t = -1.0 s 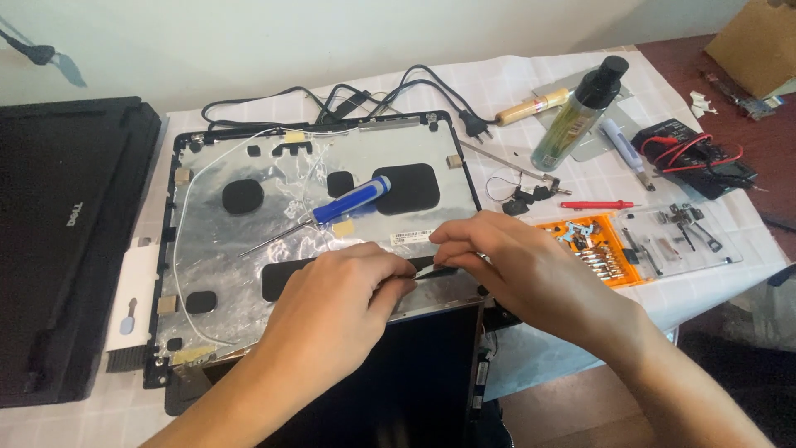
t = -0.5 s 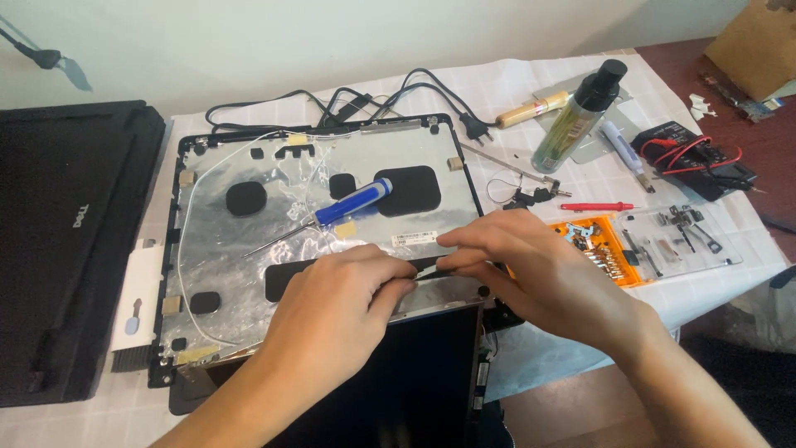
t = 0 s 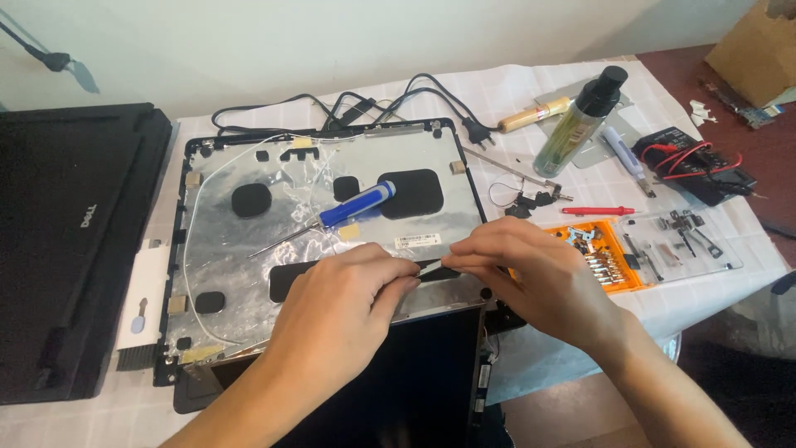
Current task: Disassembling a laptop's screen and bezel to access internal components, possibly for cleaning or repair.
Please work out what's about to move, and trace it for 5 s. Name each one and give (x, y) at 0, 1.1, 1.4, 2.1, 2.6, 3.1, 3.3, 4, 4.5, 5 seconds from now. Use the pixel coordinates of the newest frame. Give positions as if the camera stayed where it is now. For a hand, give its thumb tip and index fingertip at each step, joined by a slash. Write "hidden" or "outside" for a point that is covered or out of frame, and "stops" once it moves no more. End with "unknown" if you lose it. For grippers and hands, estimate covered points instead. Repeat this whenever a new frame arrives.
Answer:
blue and grey screwdriver: (342, 212) (342, 212) (344, 212) (469, 174) (477, 181) (468, 187) (474, 182) (501, 188) (503, 202) (499, 202)
left hand: (409, 280)/(420, 278) (381, 220)/(389, 210) (325, 235)/(317, 225) (481, 215)/(478, 190) (484, 222)/(479, 200) (482, 244)/(486, 213) (479, 239)/(494, 214) (487, 254)/(503, 251) (496, 274)/(505, 266) (497, 282)/(506, 277)
right hand: (463, 272)/(449, 252) (502, 279)/(493, 271) (503, 287)/(494, 282) (502, 288)/(492, 280) (502, 288)/(492, 288) (498, 288)/(491, 289) (497, 290)/(489, 285) (564, 145)/(493, 96) (516, 171)/(477, 122) (495, 193)/(478, 143)

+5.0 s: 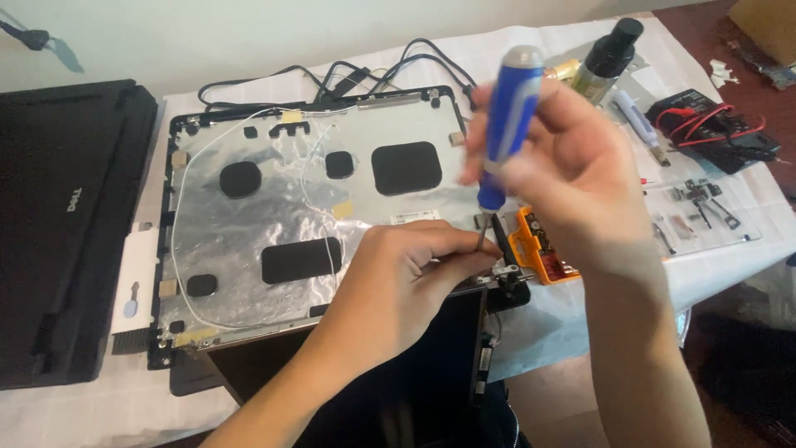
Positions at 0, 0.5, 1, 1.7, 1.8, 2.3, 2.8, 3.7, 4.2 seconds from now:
blue and grey screwdriver: (498, 172) (498, 176) (489, 171) (503, 178) (495, 175) (501, 178) (496, 199) (490, 198) (488, 207)
left hand: (496, 260)/(506, 254) (487, 259)/(490, 264) (497, 263)/(504, 260) (492, 263)/(499, 265) (489, 262)/(497, 263) (500, 262)/(487, 283) (505, 273)/(487, 282) (496, 273)/(470, 287) (487, 276)/(477, 286)
right hand: (492, 162)/(474, 105) (486, 127)/(469, 113) (453, 194)/(477, 115) (519, 169)/(467, 112) (494, 199)/(461, 141) (488, 73)/(470, 96) (513, 31)/(536, 117) (494, 49)/(537, 132) (485, 51)/(516, 138)

